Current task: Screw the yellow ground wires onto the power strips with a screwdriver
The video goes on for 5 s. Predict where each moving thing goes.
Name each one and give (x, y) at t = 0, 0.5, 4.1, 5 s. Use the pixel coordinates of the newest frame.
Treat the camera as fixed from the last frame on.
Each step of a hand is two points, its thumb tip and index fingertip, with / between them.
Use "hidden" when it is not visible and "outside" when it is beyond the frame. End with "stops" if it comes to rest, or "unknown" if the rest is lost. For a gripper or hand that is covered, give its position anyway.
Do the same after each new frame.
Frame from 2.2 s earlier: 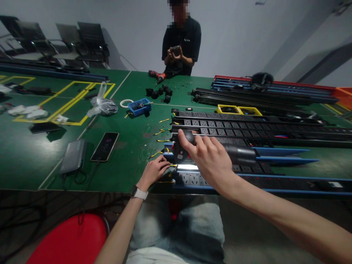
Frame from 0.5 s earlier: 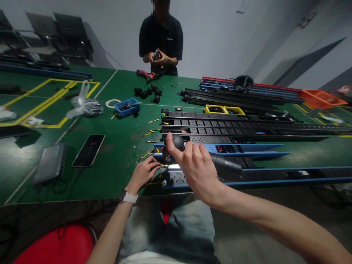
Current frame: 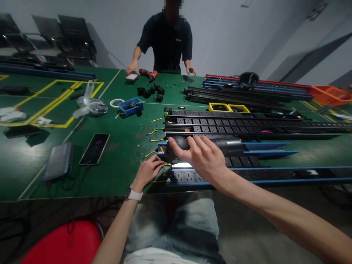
black cordless screwdriver: (191, 147) (199, 146) (192, 143) (212, 141)
right hand: (192, 147)/(167, 137) (193, 147)/(177, 135) (181, 139)/(169, 126) (213, 152)/(220, 119)

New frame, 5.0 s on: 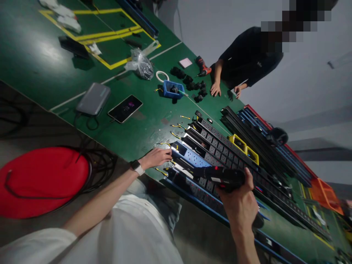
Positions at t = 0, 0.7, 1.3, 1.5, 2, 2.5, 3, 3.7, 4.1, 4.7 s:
black cordless screwdriver: (225, 178) (210, 175) (208, 189) (210, 184) (213, 178) (215, 172) (220, 166) (229, 192) (218, 217) (206, 209)
left hand: (169, 160)/(171, 160) (170, 160)/(171, 160) (171, 160)/(171, 161) (171, 159)/(171, 160) (169, 147)/(173, 143) (169, 147)/(170, 146) (170, 149)/(168, 148) (170, 148)/(167, 144) (175, 169)/(174, 168) (167, 174)/(165, 172)
right hand: (218, 184)/(247, 169) (211, 180)/(222, 164) (207, 193)/(202, 172) (208, 193)/(219, 176) (211, 186)/(233, 172) (213, 178)/(220, 169) (219, 177)/(230, 160) (217, 195)/(245, 190) (205, 217)/(238, 215) (193, 211)/(222, 207)

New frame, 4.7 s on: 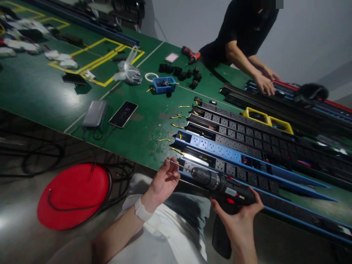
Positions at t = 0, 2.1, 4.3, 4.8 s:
black cordless screwdriver: (227, 192) hidden (220, 128) (223, 127)
yellow ground wire: (164, 139) (168, 137) (176, 137) (176, 137)
left hand: (169, 159)/(168, 159) (169, 139)/(173, 138) (173, 138)/(173, 139) (173, 137)/(173, 139)

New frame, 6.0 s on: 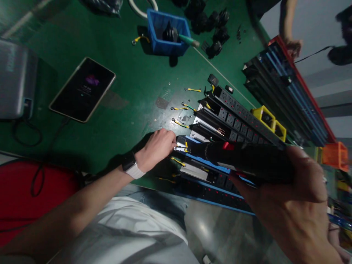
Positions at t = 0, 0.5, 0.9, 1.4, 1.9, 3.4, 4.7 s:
black cordless screwdriver: (253, 161) (253, 152) (266, 169) (287, 169) (303, 195) (287, 202) (286, 199)
left hand: (175, 145)/(173, 144) (172, 145)/(173, 146) (210, 129)/(204, 123) unknown
right hand: (235, 171)/(290, 151) (247, 155)/(264, 117) (256, 163)/(249, 134) (261, 163)/(274, 133) (247, 198)/(319, 238) (331, 220)/(308, 202) (338, 228)/(310, 207)

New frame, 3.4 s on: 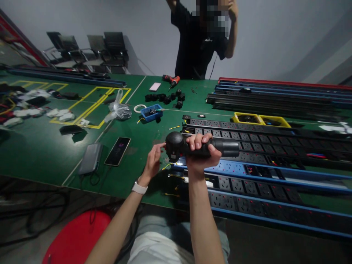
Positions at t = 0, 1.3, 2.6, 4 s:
left hand: (159, 149)/(167, 144) (169, 163)/(169, 164) (166, 154)/(168, 142) unknown
right hand: (210, 145)/(204, 144) (209, 145)/(202, 145) (202, 144)/(195, 140) unknown

